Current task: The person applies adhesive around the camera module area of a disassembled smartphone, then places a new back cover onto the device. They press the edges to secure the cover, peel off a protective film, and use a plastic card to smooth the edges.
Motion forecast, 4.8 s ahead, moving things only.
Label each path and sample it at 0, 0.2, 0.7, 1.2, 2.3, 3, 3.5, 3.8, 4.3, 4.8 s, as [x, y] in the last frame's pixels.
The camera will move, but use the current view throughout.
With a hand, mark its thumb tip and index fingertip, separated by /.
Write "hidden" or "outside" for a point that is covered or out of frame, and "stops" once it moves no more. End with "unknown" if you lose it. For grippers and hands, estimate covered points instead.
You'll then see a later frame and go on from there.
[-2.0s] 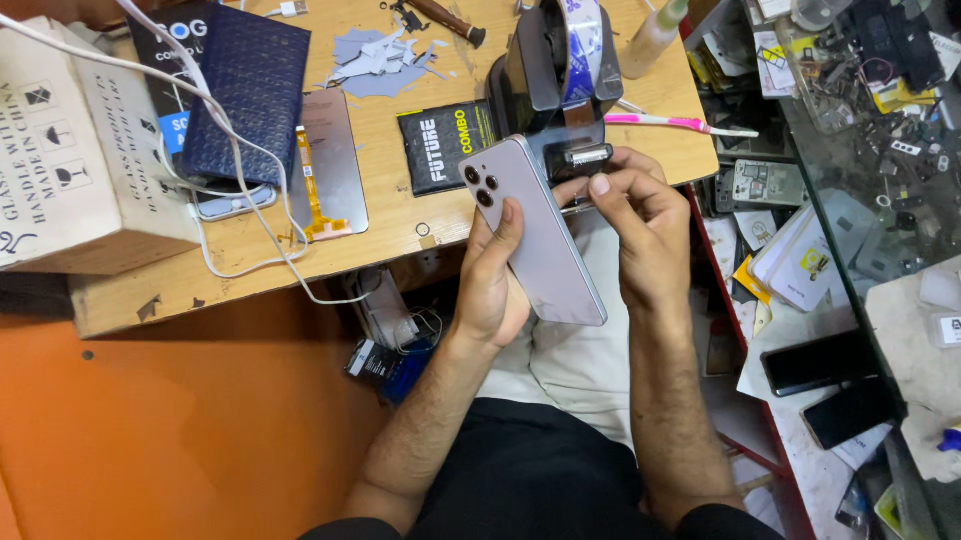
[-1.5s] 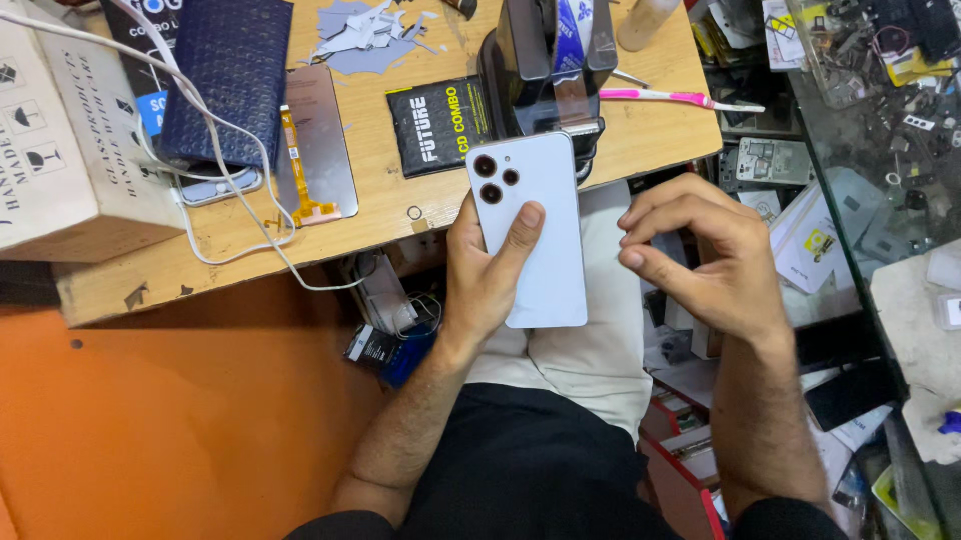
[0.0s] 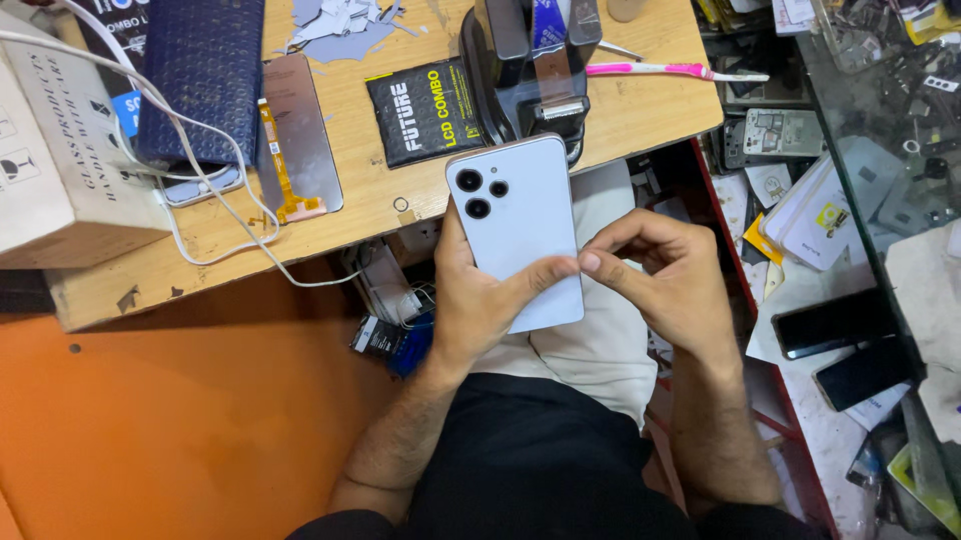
lavender smartphone: [520, 231] [525, 237] [530, 259] [534, 300] [547, 207] [563, 243] [561, 248] [565, 262] [556, 287] [574, 327]
left hand: [562, 256]/[516, 193] [573, 263]/[525, 190] [564, 278]/[546, 223] [546, 324]/[547, 232] [525, 168]/[528, 125] [579, 215]/[544, 202] [580, 231]/[547, 211] [578, 237]/[545, 223] [595, 264]/[553, 235] [598, 304]/[589, 238]
right hand: [586, 262]/[591, 252] [594, 268]/[598, 259] [587, 284]/[584, 288] [537, 319]/[520, 229] [606, 141]/[607, 137] [629, 239]/[641, 207] [618, 228]/[673, 169] [587, 238]/[613, 185] [625, 243]/[613, 255] [598, 273]/[594, 221]

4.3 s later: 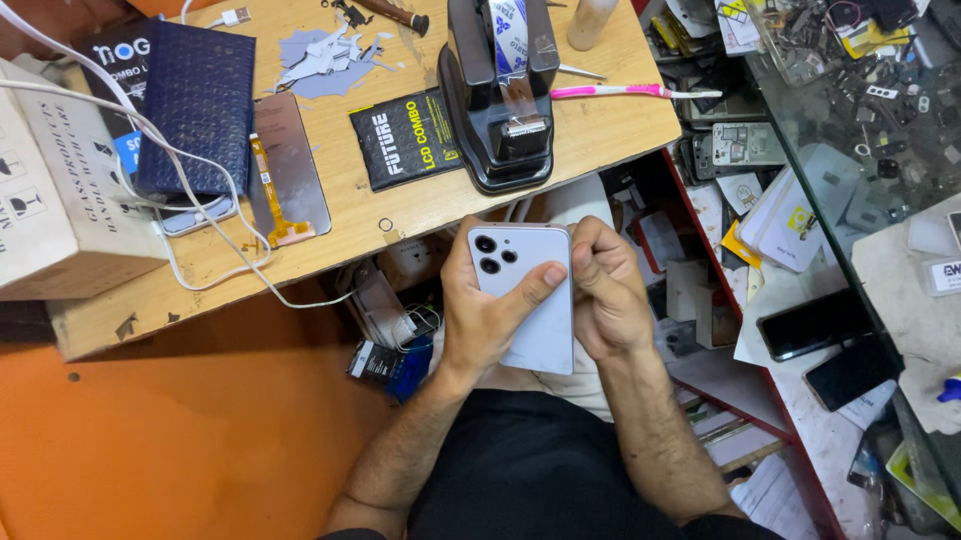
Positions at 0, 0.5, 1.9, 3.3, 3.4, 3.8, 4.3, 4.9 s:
lavender smartphone: [526, 295] [545, 332] [545, 260] [537, 371] [537, 388] [496, 294] [520, 293] [544, 274]
left hand: [558, 272]/[520, 248] [562, 308]/[555, 249] [553, 232]/[535, 214] [547, 354]/[536, 339] [533, 372]/[530, 357] [473, 258]/[474, 247] [477, 209]/[513, 192] [510, 241]/[531, 206]
right hand: [587, 251]/[580, 264] [559, 279]/[557, 232] [581, 222]/[594, 212] [554, 351]/[542, 332] [553, 361]/[539, 339] [574, 173]/[573, 157] [559, 137]/[568, 136] [628, 206]/[622, 195]

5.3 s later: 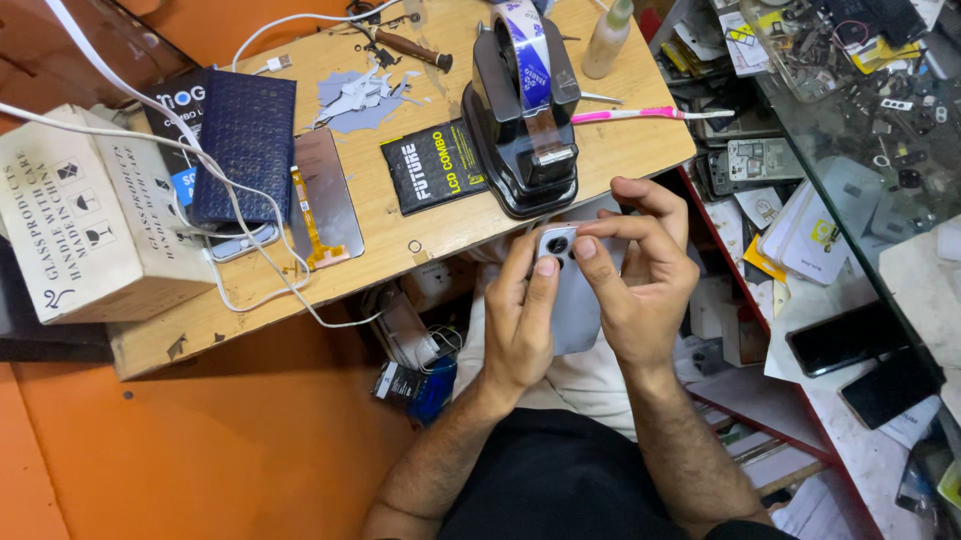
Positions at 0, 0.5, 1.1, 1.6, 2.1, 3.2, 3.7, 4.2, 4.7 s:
lavender smartphone: [571, 288] [568, 288] [576, 296] [584, 300] [586, 300] [575, 321] [504, 263] [529, 232] [542, 233]
left hand: [547, 261]/[565, 226] [551, 259]/[553, 239] [588, 294]/[559, 272] [610, 308]/[587, 276] [609, 309]/[584, 279] [591, 313]/[538, 217] [454, 288]/[480, 232] [495, 225]/[532, 185] [518, 228]/[528, 184]
right hand: [578, 244]/[586, 231] [553, 243]/[594, 219] [596, 269]/[600, 259] [617, 287]/[627, 278] [627, 285]/[620, 256] [602, 301]/[573, 281] [602, 278]/[591, 257] [575, 134]/[579, 133] [618, 184]/[612, 181]

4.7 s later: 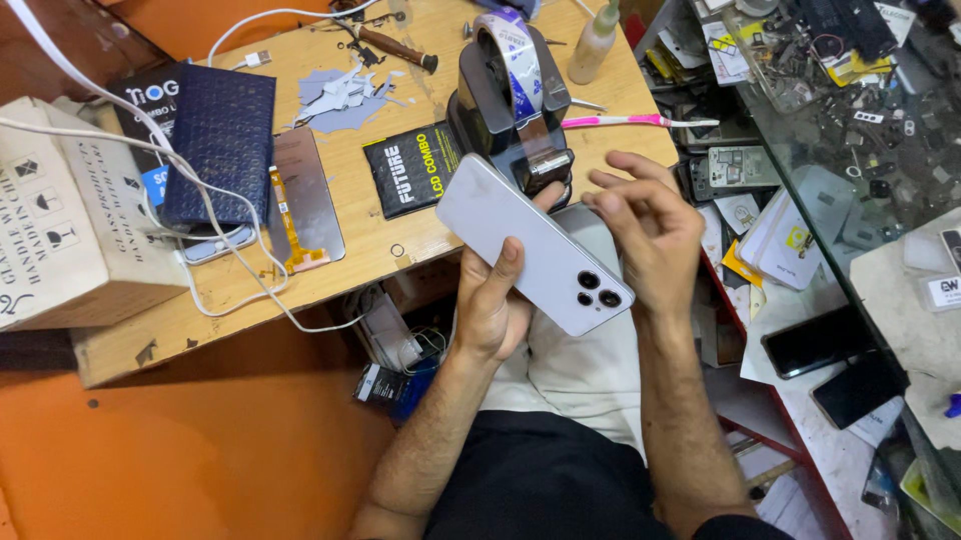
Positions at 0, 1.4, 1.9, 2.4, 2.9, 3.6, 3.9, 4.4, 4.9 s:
lavender smartphone: [535, 246] [520, 297] [503, 292] [467, 288] [473, 288] [465, 267] [486, 276] [528, 310] [497, 374]
black tape dispenser: [510, 108] [510, 108] [510, 108] [510, 108] [510, 108] [510, 108] [510, 108] [510, 108] [545, 107]
left hand: [510, 241]/[522, 196] [526, 310]/[508, 283] [504, 305]/[489, 283] [458, 314]/[477, 285] [457, 305]/[473, 269] [451, 282]/[445, 241] [469, 288]/[473, 255] [480, 308]/[475, 282] [464, 328]/[468, 305]
right hand: [611, 200]/[605, 196] [628, 274]/[659, 260] [613, 289]/[608, 282] [600, 299]/[596, 301] [576, 324]/[546, 311] [558, 300]/[566, 289] [581, 308]/[570, 303] [599, 329]/[586, 323] [512, 195]/[597, 125]

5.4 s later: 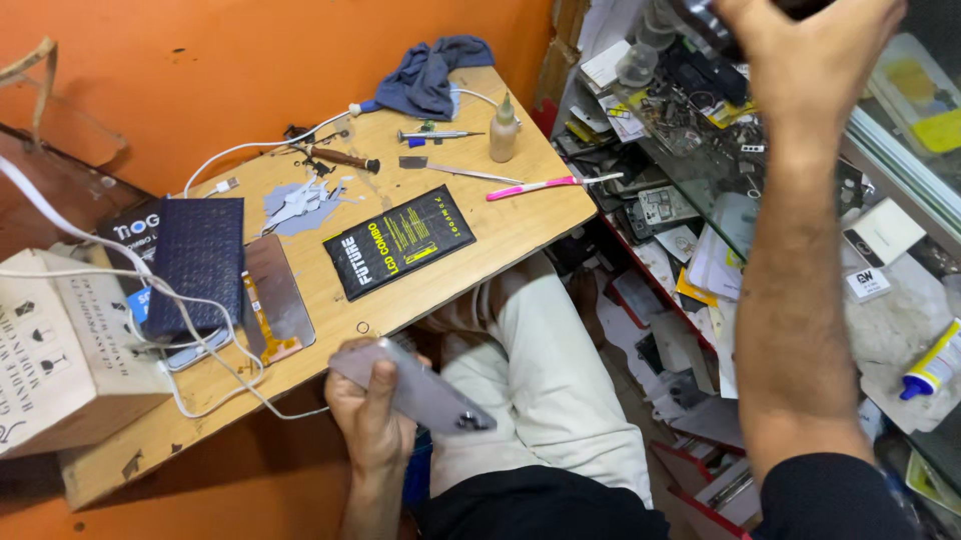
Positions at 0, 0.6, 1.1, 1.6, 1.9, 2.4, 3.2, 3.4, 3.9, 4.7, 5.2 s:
lavender smartphone: [416, 387] [392, 222] [414, 256] [409, 257] [408, 258] [407, 259] [407, 263] [414, 262] stops
black tape dispenser: [564, 116] outside hidden hidden hidden hidden hidden hidden hidden hidden hidden
metal tweezers: [478, 174] [478, 174] [443, 160] [441, 242] [440, 244] [440, 244] [440, 256] [457, 228] [462, 229] [459, 243] [465, 241]
left hand: [382, 369]/[377, 348] [423, 221]/[394, 205] [434, 259]/[404, 239] [427, 255]/[398, 238] [428, 258]/[398, 240] [427, 256]/[398, 240] [433, 259]/[404, 241] [433, 260]/[406, 240] [441, 261]/[408, 240] stops

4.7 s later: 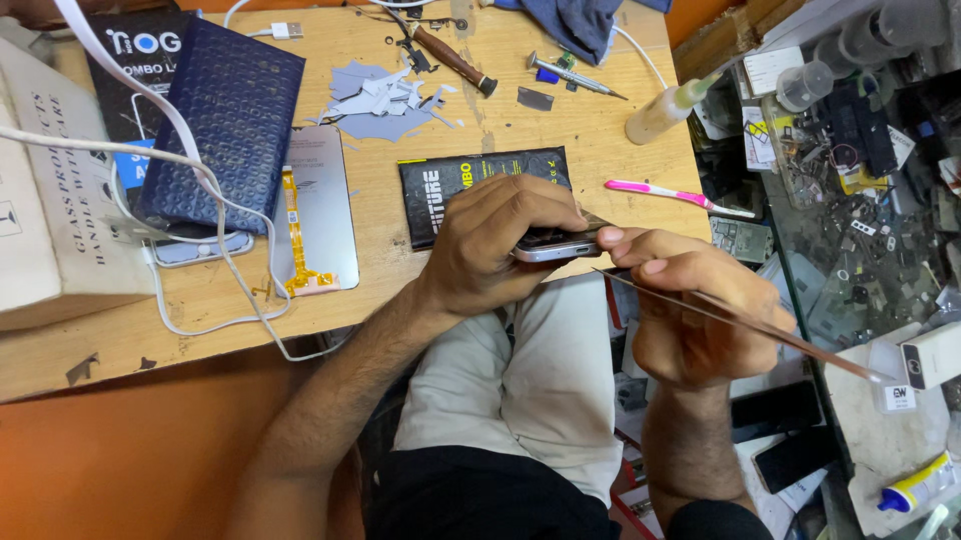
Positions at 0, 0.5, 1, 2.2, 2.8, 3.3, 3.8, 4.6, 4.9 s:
metal tweezers: [743, 322] [753, 323] [769, 320] [776, 323] [794, 313] [787, 306] [772, 302] [635, 166] [629, 180]
left hand: [589, 260]/[571, 220] [587, 258]/[570, 219] [590, 258]/[570, 219] [586, 256]/[571, 222] [579, 251]/[565, 219] [576, 248]/[565, 219] [577, 247]/[563, 214] stops
right hand: [638, 258]/[658, 259] [647, 264]/[674, 260] [660, 274]/[693, 263] [667, 278]/[707, 267] [675, 274]/[720, 263] [668, 267]/[713, 260] [656, 262]/[697, 251] [630, 189]/[641, 181] [601, 244]/[580, 233]

